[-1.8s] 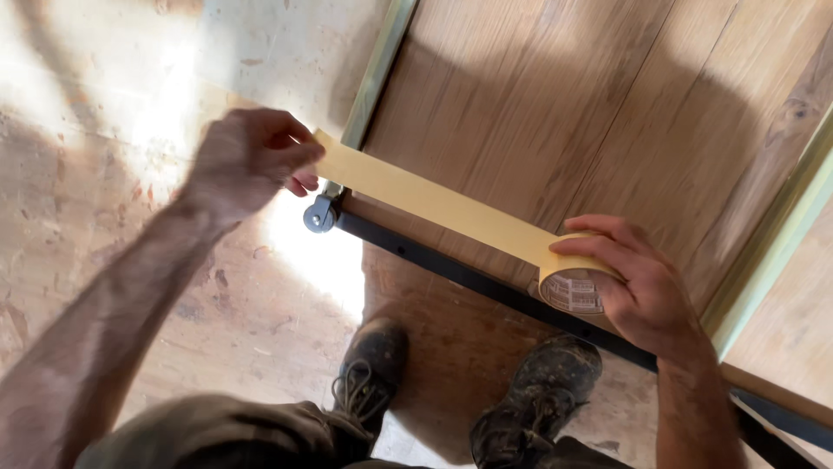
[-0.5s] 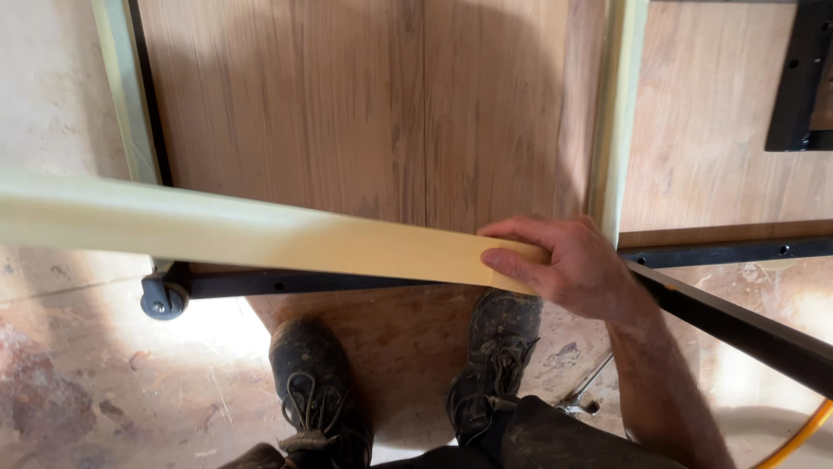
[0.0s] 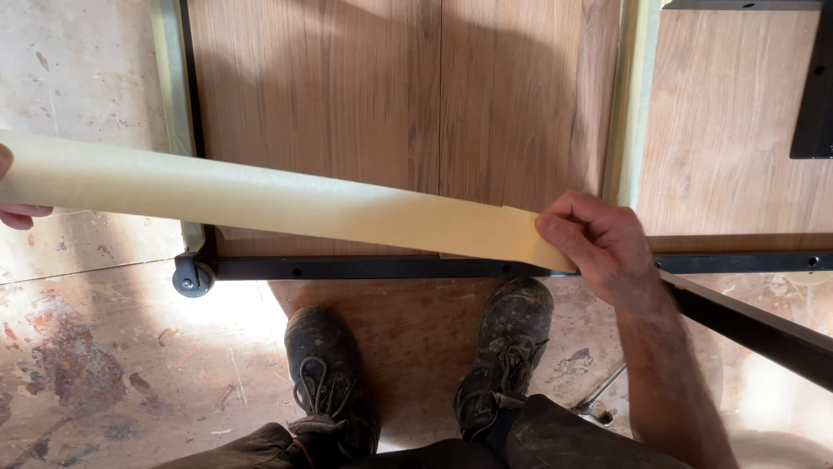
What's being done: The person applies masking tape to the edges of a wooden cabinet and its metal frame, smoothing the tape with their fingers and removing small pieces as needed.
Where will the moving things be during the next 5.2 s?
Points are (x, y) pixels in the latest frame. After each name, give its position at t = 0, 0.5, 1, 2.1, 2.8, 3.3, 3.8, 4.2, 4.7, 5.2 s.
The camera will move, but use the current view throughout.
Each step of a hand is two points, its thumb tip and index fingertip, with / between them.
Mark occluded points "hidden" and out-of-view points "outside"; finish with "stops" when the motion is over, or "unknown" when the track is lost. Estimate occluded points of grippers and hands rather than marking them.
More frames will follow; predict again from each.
roll of yellow masking tape: (540, 242) (517, 289) (496, 297) (468, 301) (480, 165) (500, 73) (286, 123) (204, 115) (170, 74) (160, 70)
left hand: (1, 142)/(70, 167) (69, 165)/(64, 160) (173, 208)/(177, 215) unknown
right hand: (544, 220)/(545, 239) (508, 274)/(499, 280) (467, 269)/(474, 289) (444, 293)/(475, 309) (476, 139)/(484, 170) (543, 30)/(526, 43) (342, 112)/(344, 113) (252, 101)/(233, 107) (217, 67)/(186, 91) (216, 70)/(180, 83)

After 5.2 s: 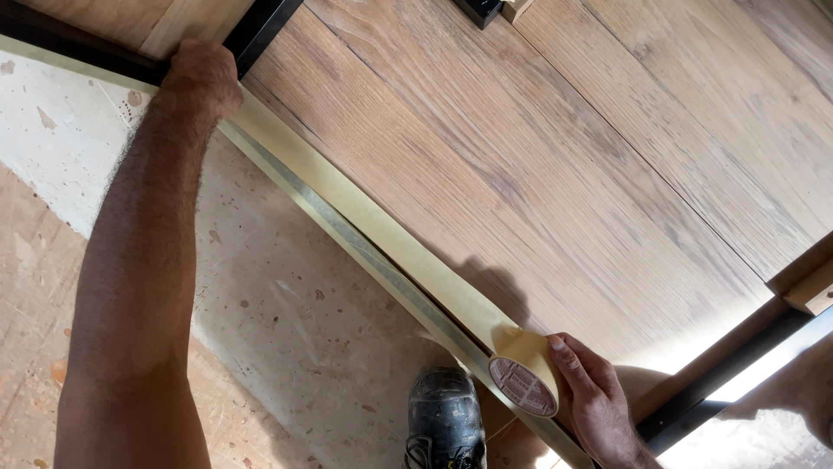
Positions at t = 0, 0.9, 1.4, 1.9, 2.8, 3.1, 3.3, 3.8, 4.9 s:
roll of yellow masking tape: (527, 374) (525, 366) (519, 361) (523, 351) (524, 361) (523, 357) (521, 358) (526, 380) (580, 423)
left hand: (228, 94)/(215, 90) (220, 98)/(220, 42) (223, 116)/(200, 87) (232, 96)/(228, 112) (244, 102)/(232, 117) (266, 127)/(254, 134) (224, 127)/(226, 107) (227, 143)/(249, 117) (286, 234)/(299, 187)
right hand: (556, 338)/(549, 372) (554, 334)/(543, 364) (543, 329)/(538, 363) (545, 321)/(547, 358) (542, 327)/(529, 351) (541, 325)/(525, 345) (539, 325)/(523, 344) (537, 346)/(538, 379) (575, 403)/(600, 431)

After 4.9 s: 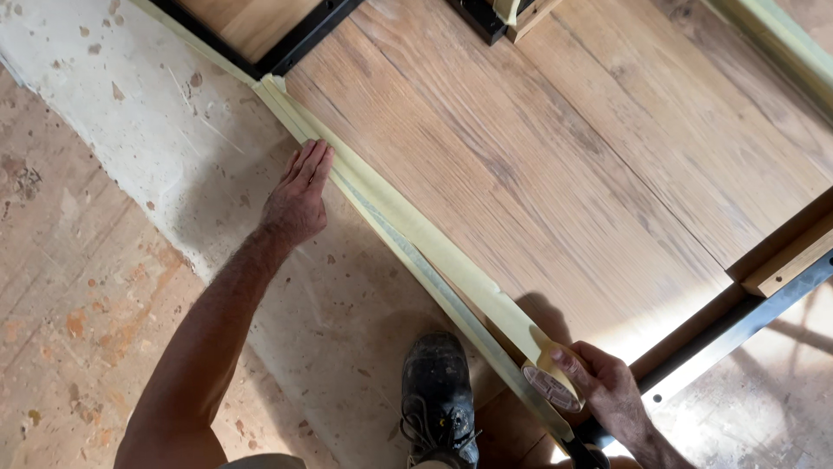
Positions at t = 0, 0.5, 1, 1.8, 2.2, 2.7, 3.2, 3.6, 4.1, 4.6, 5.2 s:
roll of yellow masking tape: (556, 378) (578, 377) (610, 399) (563, 376) (562, 376) (580, 383) (575, 381) (567, 383) (566, 375) stops
left hand: (310, 196)/(329, 151) (285, 169)/(305, 122) (286, 168)/(304, 125) (314, 195)/(333, 156) (340, 222)/(364, 191) (303, 179)/(328, 140) (311, 175)/(334, 137) (306, 163)/(328, 137) (325, 186)/(344, 156) (356, 221)/(377, 192) (320, 208)/(347, 171)
right hand: (552, 358)/(574, 387) (573, 356)/(586, 386) (591, 374)/(596, 401) (552, 361)/(568, 392) (552, 365)/(568, 391) (570, 374)/(557, 380) (564, 376)/(556, 382) (557, 369)/(560, 394) (557, 364)/(576, 397) (552, 363)/(562, 391) (551, 363)/(566, 394)

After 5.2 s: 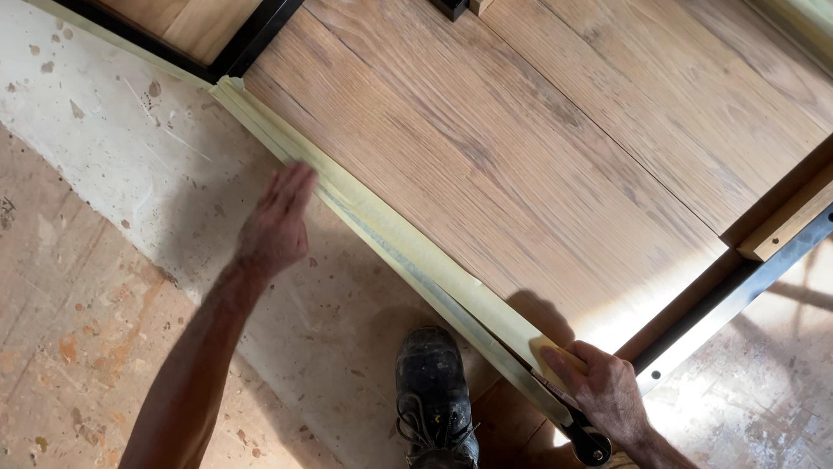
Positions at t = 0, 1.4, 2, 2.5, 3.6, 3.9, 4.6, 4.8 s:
roll of yellow masking tape: (558, 365) (562, 379) outside outside outside outside outside outside
left hand: (295, 214)/(317, 174) (386, 275)/(415, 251) (390, 280)/(422, 254) (420, 307)/(450, 284) (443, 330)/(434, 272) (472, 372)/(465, 299) (539, 447)/(540, 369) (544, 453)/(549, 377)
right hand: (547, 352)/(564, 382) (552, 371)/(569, 390) outside outside outside outside outside outside

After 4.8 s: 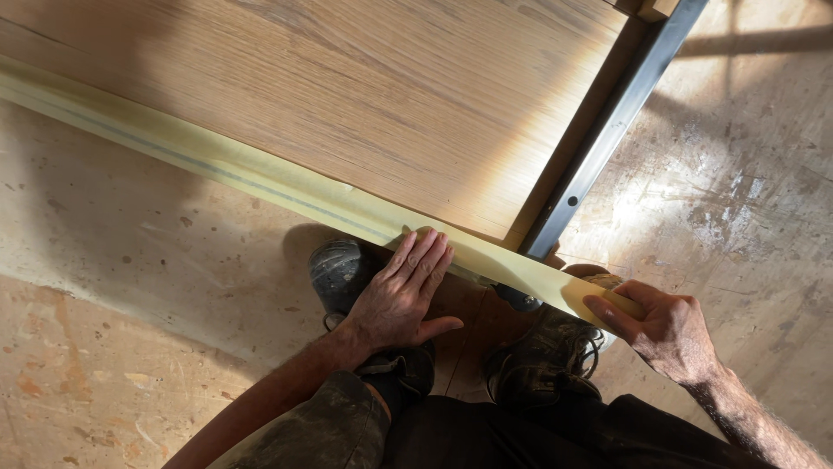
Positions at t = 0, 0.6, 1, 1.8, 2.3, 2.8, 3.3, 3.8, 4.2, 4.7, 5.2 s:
roll of yellow masking tape: (609, 307) (621, 299) (620, 296) (610, 292) (605, 290) (612, 294) (628, 305) (647, 315) (700, 275) (710, 229) (681, 230)
left hand: (467, 324)/(452, 250) (483, 332)/(481, 259) (491, 336)/(491, 267) (516, 334)/(509, 271) (519, 254)/(509, 259) (515, 256)/(512, 262) (513, 252)/(504, 243) (506, 290)/(522, 268) (493, 291)/(507, 277) (497, 291)/(506, 261) (423, 273)/(400, 219)
right hand: (596, 308)/(608, 315) (598, 295)/(611, 304) (596, 286)/(636, 310) (588, 289)/(599, 267) (583, 274)/(578, 273) (581, 276)/(583, 290) (587, 298)/(589, 304) (617, 297)/(620, 309) (705, 261)/(697, 257) (711, 227)/(734, 204) (678, 225)/(700, 204)

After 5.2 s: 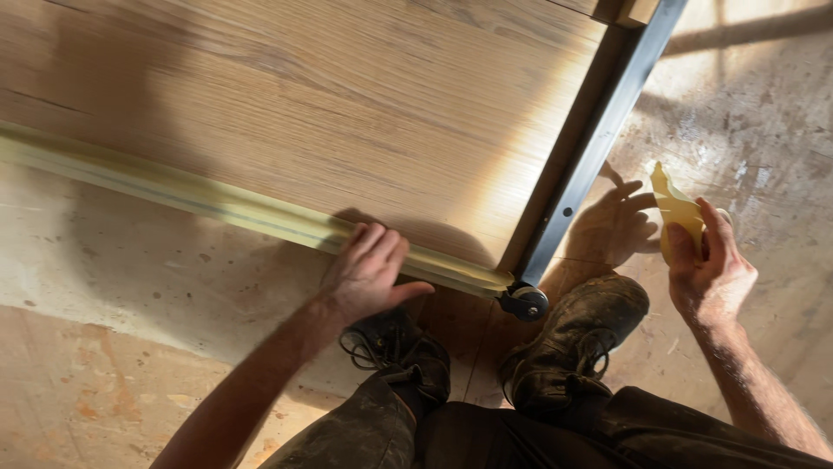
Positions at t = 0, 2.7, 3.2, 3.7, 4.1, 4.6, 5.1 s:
roll of yellow masking tape: (682, 229) hidden hidden (689, 227) (678, 236) (697, 246) (710, 259)
left hand: (424, 295)/(401, 240) outside outside (4, 113)/(7, 139) (100, 149)/(80, 160) (278, 218)/(261, 201) (273, 207)/(270, 205)

